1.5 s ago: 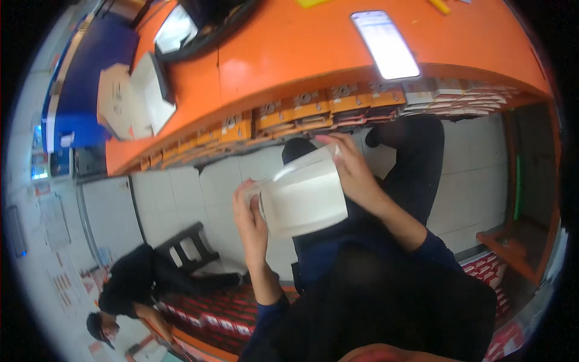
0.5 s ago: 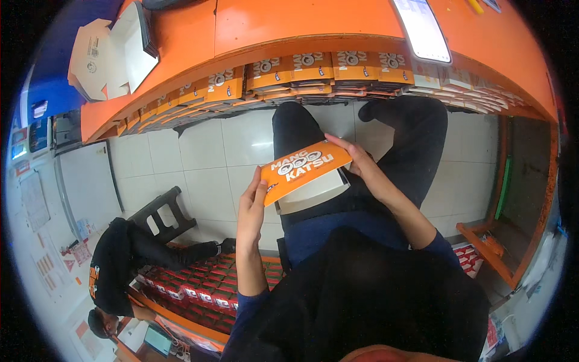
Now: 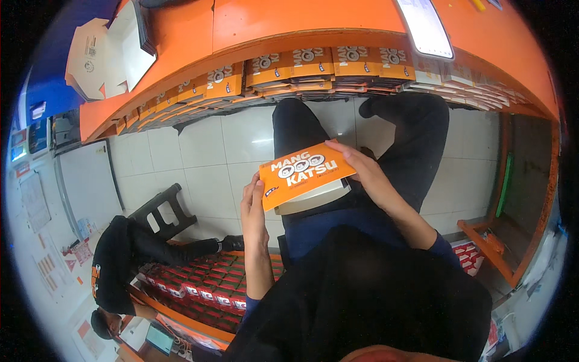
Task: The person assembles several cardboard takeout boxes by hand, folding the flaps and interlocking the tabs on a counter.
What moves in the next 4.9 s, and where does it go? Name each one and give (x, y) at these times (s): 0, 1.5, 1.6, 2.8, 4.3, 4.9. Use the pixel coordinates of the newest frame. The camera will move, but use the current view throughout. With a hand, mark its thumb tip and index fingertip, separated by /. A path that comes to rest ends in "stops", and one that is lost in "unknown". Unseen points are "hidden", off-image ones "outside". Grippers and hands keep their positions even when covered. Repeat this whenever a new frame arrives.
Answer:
orange and blue takeout box: (306, 179) (270, 75) (262, 79) (247, 74) hidden hidden
orange and blue takeout box: outside outside outside outside (278, 168) (288, 163)
orange and blue takeout box: (111, 54) (111, 54) (111, 54) (100, 61) (111, 57) (111, 57)
left hand: (259, 178)/(258, 170) (143, 78)/(124, 51) (144, 79)/(131, 52) (138, 76)/(132, 69) (301, 197)/(306, 184) (312, 185)/(312, 178)
right hand: (348, 149)/(329, 144) (272, 68)/(284, 66) (269, 71)/(279, 69) (306, 130)/(295, 114) (342, 197)/(336, 200) (341, 174)/(328, 159)

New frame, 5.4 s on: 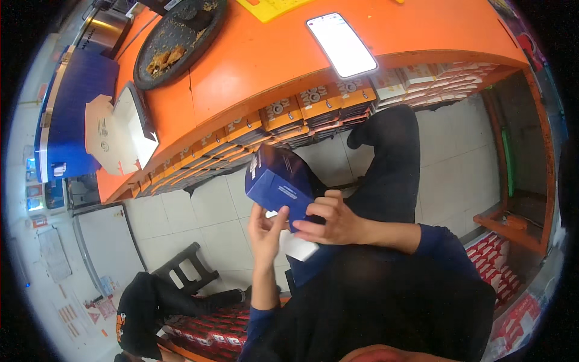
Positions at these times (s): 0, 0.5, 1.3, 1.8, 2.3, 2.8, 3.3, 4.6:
orange and blue takeout box: (280, 188) (267, 188) (302, 212) (266, 199) (274, 202) (273, 206) (266, 169) hidden
orange and blue takeout box: (120, 131) (120, 131) (120, 131) (120, 131) (120, 131) (120, 131) (120, 131) (86, 124)
left hand: (285, 205)/(272, 186) (290, 197)/(264, 179) (251, 213)/(248, 198) (233, 198)/(221, 190) (243, 211)/(244, 197) (272, 227)/(261, 202) (294, 196)/(268, 173) (134, 112)/(129, 110)
right hand: (304, 223)/(295, 223) (317, 200)/(318, 196) (322, 179)/(318, 172) (301, 157)/(290, 141) (310, 173)/(298, 172) (307, 207)/(294, 182) (299, 189)/(306, 147) (299, 127)/(286, 113)

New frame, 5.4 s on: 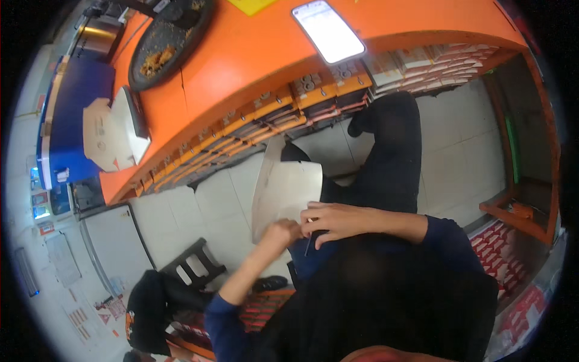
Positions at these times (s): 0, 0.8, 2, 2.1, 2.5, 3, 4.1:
orange and blue takeout box: (288, 195) (292, 183) (283, 174) (282, 179) (382, 157) (414, 170) (406, 153)
left hand: (299, 237)/(301, 227) (308, 195)/(307, 190) (316, 182)/(306, 163) (323, 192)/(317, 172) (361, 205)/(367, 205) (385, 141)/(392, 130) (374, 142)/(377, 128)
right hand: (319, 242)/(314, 232) (330, 182)/(324, 164) (338, 185)/(341, 176) (338, 188)/(341, 175) (433, 137)/(448, 116) (450, 157)/(452, 147) (436, 165)/(436, 147)

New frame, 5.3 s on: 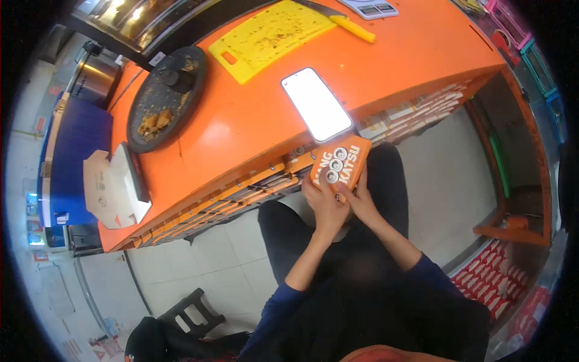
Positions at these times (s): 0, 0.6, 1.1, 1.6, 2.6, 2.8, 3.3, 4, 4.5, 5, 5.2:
orange and blue takeout box: (340, 165) (334, 145) (339, 148) (339, 148) hidden hidden hidden hidden hidden hidden hidden
orange and blue takeout box: (116, 188) (115, 192) (115, 191) (165, 226) (325, 233) (331, 234) (325, 228) (326, 212) (310, 242) (386, 224) (391, 232)
left hand: (341, 190)/(319, 168) (136, 178)/(139, 183) (132, 185)/(129, 184) (217, 223)/(204, 223) (331, 270)/(339, 258) (335, 261)/(337, 254) (341, 242)/(343, 238) (316, 212)/(313, 198) (339, 235)/(336, 221) (357, 254)/(361, 252) (357, 232)/(364, 215)
right hand: (342, 179)/(361, 155) (327, 143)/(330, 139) (359, 153)/(346, 158) (282, 228)/(254, 241) (369, 255)/(366, 253) (378, 261)/(377, 258) (362, 236)/(355, 219) (334, 244)/(344, 239) (357, 240)/(359, 231) (426, 187)/(433, 181) (425, 210)/(426, 201)

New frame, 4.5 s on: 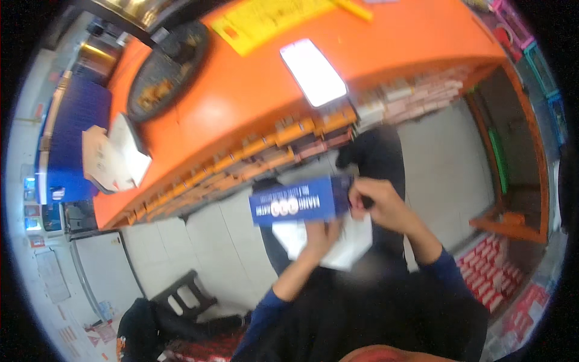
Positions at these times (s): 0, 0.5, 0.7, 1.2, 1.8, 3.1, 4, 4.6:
orange and blue takeout box: (306, 210) (382, 202) (386, 208) (391, 184) (390, 187) (343, 124) hidden hidden
orange and blue takeout box: (115, 156) (115, 156) (115, 156) (115, 156) (115, 156) (115, 156) (119, 156) (114, 168)
left hand: (335, 207)/(333, 193) (352, 232)/(356, 230) (353, 208)/(361, 189) (365, 161)/(368, 145) (353, 176)/(363, 170) (332, 161)/(317, 131) (136, 142)/(139, 143) (193, 172)/(181, 168)
right hand: (354, 213)/(356, 202) (424, 166)/(431, 161) (422, 192)/(424, 182) (426, 165)/(428, 152) (428, 191)/(422, 176) (362, 118)/(372, 106) (394, 108)/(382, 104) (318, 176)/(303, 168)

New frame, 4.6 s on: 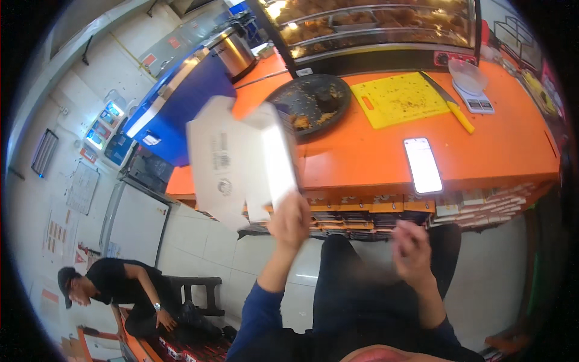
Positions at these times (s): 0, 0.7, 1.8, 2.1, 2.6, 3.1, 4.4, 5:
orange and blue takeout box: (242, 163) (335, 275) (348, 262) (343, 261) (350, 254) (343, 244) (338, 278) (334, 290)
left hand: (297, 201)/(292, 193) (325, 313)/(343, 301) (358, 281)/(361, 271) (352, 273)/(353, 266) (339, 246)/(328, 229) (359, 287)/(361, 272) (306, 276)/(307, 267) (305, 288)/(307, 279)
right hand: (394, 243)/(389, 233) (363, 299)/(360, 298) (373, 284)/(367, 268) (369, 277)/(365, 260) (373, 283)/(382, 280) (373, 288)/(379, 279) (373, 261)/(365, 252) (367, 272)/(356, 268)

